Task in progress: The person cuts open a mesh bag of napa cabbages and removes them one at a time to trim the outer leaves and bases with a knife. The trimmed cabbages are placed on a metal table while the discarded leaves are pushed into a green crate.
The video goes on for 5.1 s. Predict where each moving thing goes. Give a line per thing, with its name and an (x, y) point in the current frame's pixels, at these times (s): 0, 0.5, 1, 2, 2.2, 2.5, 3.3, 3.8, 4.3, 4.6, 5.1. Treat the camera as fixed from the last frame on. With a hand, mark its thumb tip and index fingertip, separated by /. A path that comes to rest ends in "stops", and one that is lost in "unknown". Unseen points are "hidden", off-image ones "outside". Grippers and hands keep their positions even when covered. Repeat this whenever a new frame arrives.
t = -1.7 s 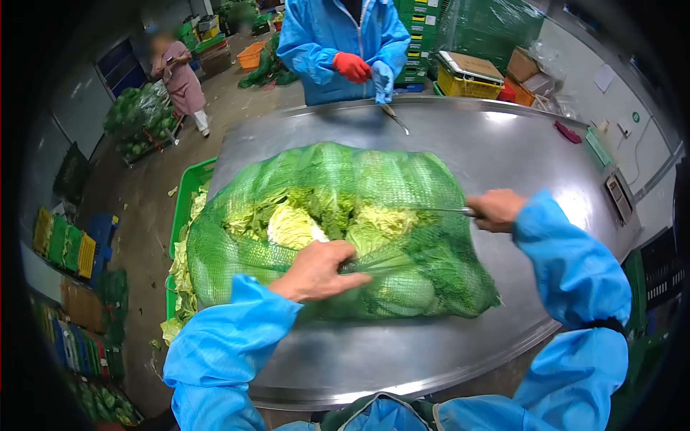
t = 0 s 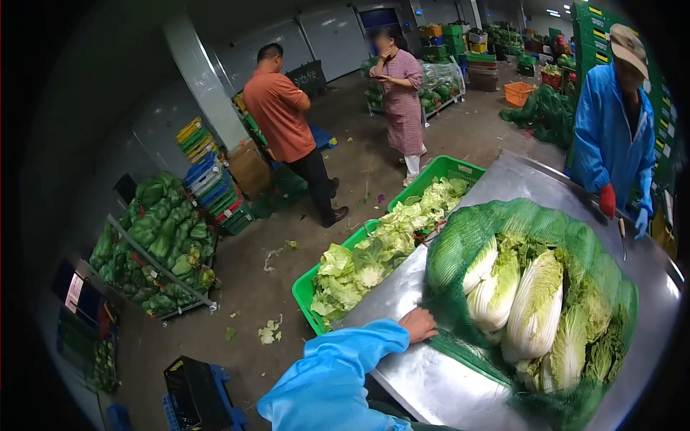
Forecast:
curved knife: hidden hidden hidden hidden hidden (525, 396) (501, 387) (463, 378) (457, 385) (475, 364) (461, 341)
napa cabbage: (535, 307) (535, 307) (535, 307) (513, 348) (497, 365) (470, 390) (418, 363) (415, 359) (416, 357) (418, 355) (414, 360)

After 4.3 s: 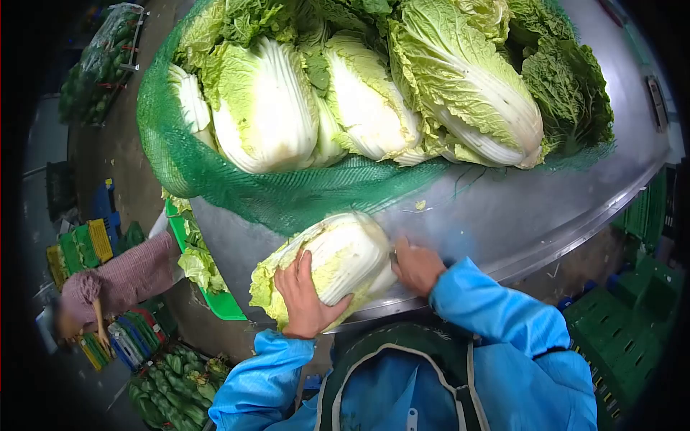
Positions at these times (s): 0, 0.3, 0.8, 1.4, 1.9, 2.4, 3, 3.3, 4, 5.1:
curved knife: (392, 255) (380, 220) (297, 312) (289, 283) (285, 270) (360, 253) (339, 275) (365, 296) (321, 272) (500, 170)
napa cabbage: (323, 269) (323, 271) (291, 350) (275, 330) (278, 326) (317, 298) (287, 290) (300, 285) (286, 300) (313, 338)
left hand: (343, 296)/(306, 252) (340, 304)/(303, 263) (343, 359)/(257, 345) (298, 354)/(234, 316) (316, 337)/(252, 327) (338, 332)/(289, 304) (325, 322)/(264, 294) (305, 312)/(301, 265) (319, 331)/(287, 284) (279, 356)/(306, 326)
right hand: (392, 264)/(402, 254) (391, 251)/(389, 238) (323, 359)/(303, 318) (301, 349)/(299, 289) (310, 340)/(300, 285) (358, 304)/(366, 279) (345, 322)/(339, 275) (353, 320)/(342, 266) (332, 342)/(335, 272) (490, 236)/(485, 207)

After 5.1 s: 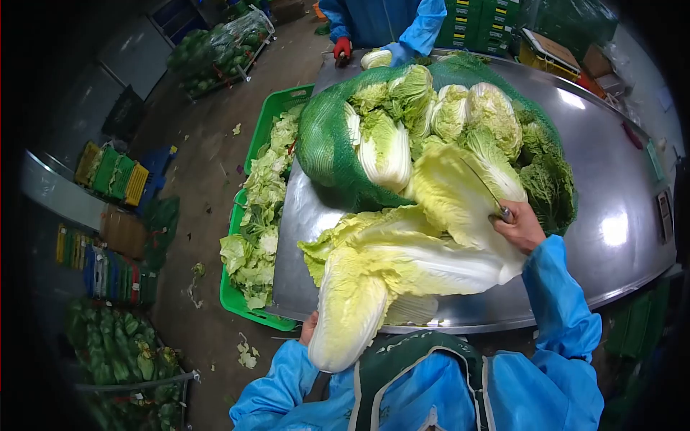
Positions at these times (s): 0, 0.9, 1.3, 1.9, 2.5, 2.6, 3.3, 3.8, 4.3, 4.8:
curved knife: (493, 197) (432, 212) (397, 178) (434, 245) (547, 214) (558, 211) (598, 224) (624, 280) (608, 266) (590, 252)
napa cabbage: (347, 307) (308, 300) (311, 304) (378, 232) (460, 218) (487, 211) (454, 229) (503, 259) (599, 216) (628, 213)
left hand: (313, 309)/(343, 301) (291, 295)/(324, 299) (293, 279)/(328, 281) (346, 251)/(374, 239) (453, 230)/(490, 234) (475, 230)/(508, 227) (452, 261)/(468, 240) (486, 244)/(508, 259) (614, 215)/(606, 213) (487, 294)/(495, 270)
right hand: (487, 229)/(486, 218) (416, 221)/(418, 210) (408, 211)/(414, 200) (411, 255)/(412, 246) (532, 250)/(523, 233) (544, 249)/(536, 230) (569, 260)/(565, 231) (610, 284)/(610, 276) (607, 345)/(606, 343) (573, 277)/(574, 261)

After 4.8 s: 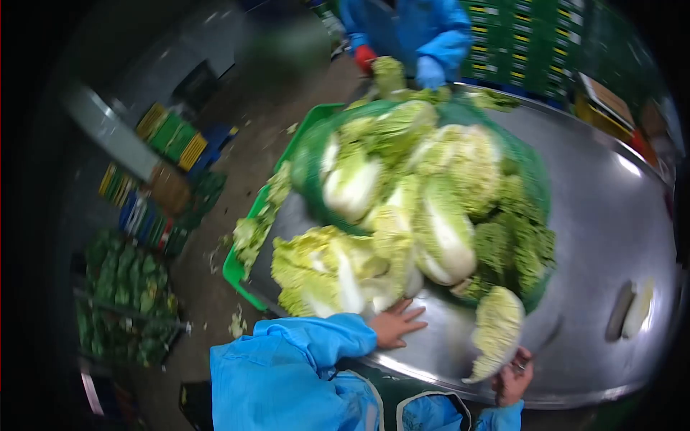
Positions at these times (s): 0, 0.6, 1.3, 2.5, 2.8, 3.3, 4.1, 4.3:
curved knife: (539, 347) (304, 242) (438, 314) (367, 293) (370, 295) (377, 291) (324, 260) (362, 280)
napa cabbage: (444, 230) (444, 230) (444, 230) (336, 284) (338, 285) (345, 291) (317, 277) (313, 279)
pile of loose cabbage leaves: (334, 275) (295, 239) (283, 230) stops
left hand: (408, 342)/(426, 323) (277, 264)/(278, 256) (384, 187)/(389, 175) (326, 307)/(335, 280) (330, 303)/(340, 282) (329, 302)/(338, 276) (299, 274)/(303, 253) (289, 279)/(285, 255)
right hand: (501, 367)/(515, 350) (303, 264)/(307, 251) (423, 304)/(427, 308) (367, 318)/(377, 313) (365, 319)/(376, 321) (373, 312)/(382, 311) (317, 287)/(331, 270) (345, 278)/(359, 262)

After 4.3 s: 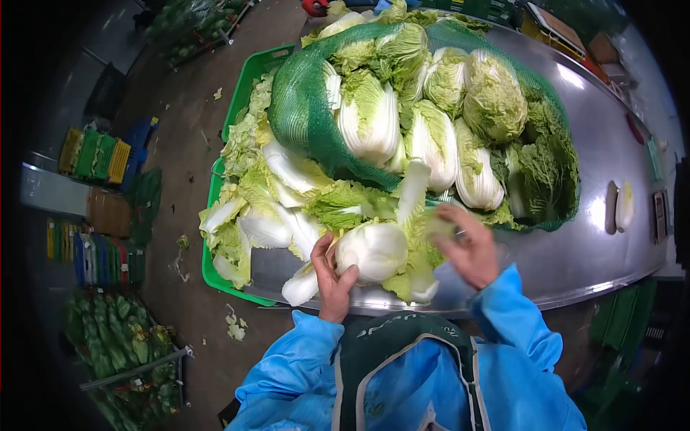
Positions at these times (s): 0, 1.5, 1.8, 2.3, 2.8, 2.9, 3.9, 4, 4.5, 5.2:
curved knife: (457, 233) (393, 198) (441, 198) (395, 217) (394, 207) (395, 226) (379, 204) (380, 201) (445, 190) (402, 236)
napa cabbage: (370, 252) (359, 243) (318, 277) (368, 263) (376, 265) (375, 265) (382, 266) (382, 265) (360, 269) (378, 275)
left hand: (355, 268)/(325, 237) (329, 225)/(329, 193) (290, 244)/(333, 216) (333, 240)/(346, 206) (357, 253)/(349, 210) (364, 258)/(351, 209) (372, 256)/(358, 212) (371, 257)/(359, 213) (330, 247)/(354, 221) (360, 252)/(369, 219)
right hand: (434, 237)/(442, 212) (386, 242)/(390, 208) (434, 233)/(436, 199) (382, 267)/(383, 245) (381, 257)/(391, 223) (383, 257)/(392, 222) (404, 243)/(398, 216) (405, 239)/(397, 215) (429, 214)/(432, 194) (398, 259)/(398, 227)

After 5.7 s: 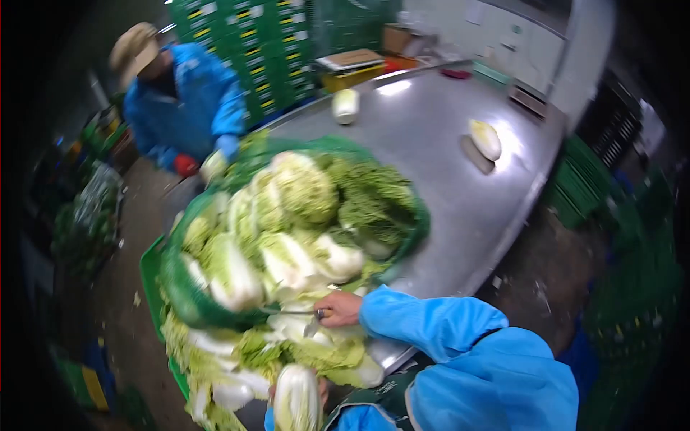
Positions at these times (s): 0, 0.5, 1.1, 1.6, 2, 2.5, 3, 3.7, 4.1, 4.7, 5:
curved knife: (300, 312) (404, 227) (487, 146) (261, 212) (222, 214) (226, 212) (231, 211) (289, 324) (311, 335) (304, 345) hidden
napa cabbage: (298, 399) (402, 295) (478, 170) (471, 156) stops
napa cabbage: (232, 272) (232, 272) (232, 272) (232, 272) (232, 272) (236, 275) (249, 273) (277, 377) (295, 373) stops
pile of loose cabbage leaves: (313, 347) (313, 347) (309, 336) (249, 361) (208, 367) (208, 391) stops
left hand: (270, 386)/(316, 372) (401, 254)/(408, 257) (379, 338)/(370, 314) (285, 392)/(271, 372) (221, 402)/(211, 387) (207, 307)/(190, 295) (230, 259)/(200, 255) (275, 393)/(239, 376) (310, 396)/(274, 378) (313, 381)/(274, 370) (309, 383)/(270, 369)
right hand: (324, 325)/(319, 317) (434, 287)/(428, 274) (468, 158)/(465, 156) (263, 246)/(266, 238) (223, 233)/(230, 231) (228, 233)/(230, 232) (232, 232)/(234, 233) (301, 337)/(302, 328) (317, 342)/(320, 333) (330, 348)/(328, 337) (330, 345)/(328, 338)

